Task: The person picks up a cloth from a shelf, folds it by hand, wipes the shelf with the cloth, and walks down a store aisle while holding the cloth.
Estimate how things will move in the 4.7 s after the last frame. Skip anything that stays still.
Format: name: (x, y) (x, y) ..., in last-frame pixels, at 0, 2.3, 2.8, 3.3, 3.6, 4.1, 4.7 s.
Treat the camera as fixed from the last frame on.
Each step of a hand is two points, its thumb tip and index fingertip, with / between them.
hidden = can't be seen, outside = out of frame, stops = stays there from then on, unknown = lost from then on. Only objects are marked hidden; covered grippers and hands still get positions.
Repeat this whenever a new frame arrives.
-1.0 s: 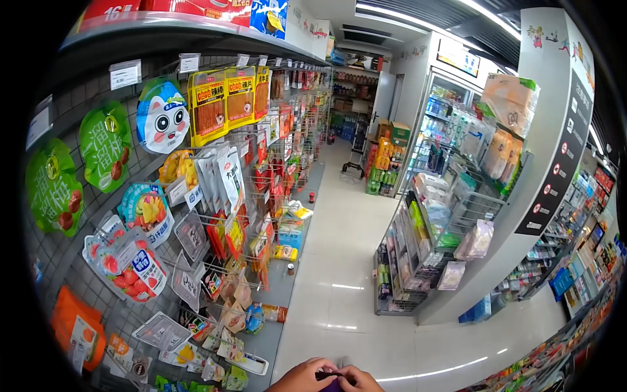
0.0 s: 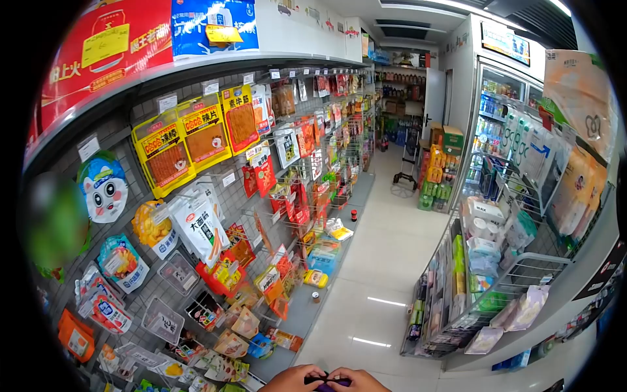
purple and black cloth: (326, 383) hidden (263, 290) (288, 262) (301, 260) (311, 256) (364, 226)

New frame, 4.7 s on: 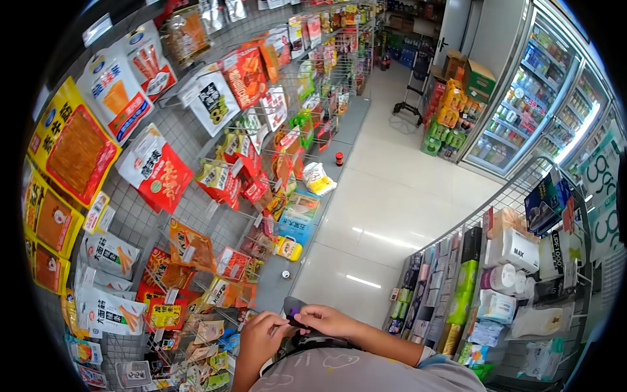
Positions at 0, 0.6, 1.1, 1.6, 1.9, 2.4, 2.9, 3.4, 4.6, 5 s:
purple and black cloth: (293, 319) (356, 244) (378, 165) (386, 129) (400, 107) (418, 95) (410, 79) (396, 82) (406, 78) (408, 80)
left hand: (285, 327)/(282, 324) (349, 243)/(344, 242) (376, 165)/(371, 170) (386, 127)/(384, 132) (395, 106)/(397, 112) (415, 86)/(418, 93) (407, 70)/(412, 75) (391, 74)/(396, 78) (405, 74)/(409, 79) (406, 76)/(409, 81)
right hand: (295, 319)/(299, 329) (360, 240)/(358, 244) (381, 163)/(379, 166) (391, 120)/(387, 129) (400, 97)/(397, 105) (417, 89)/(413, 94) (411, 75)/(409, 81) (397, 81)/(399, 86) (410, 74)/(408, 78) (409, 77)/(408, 81)

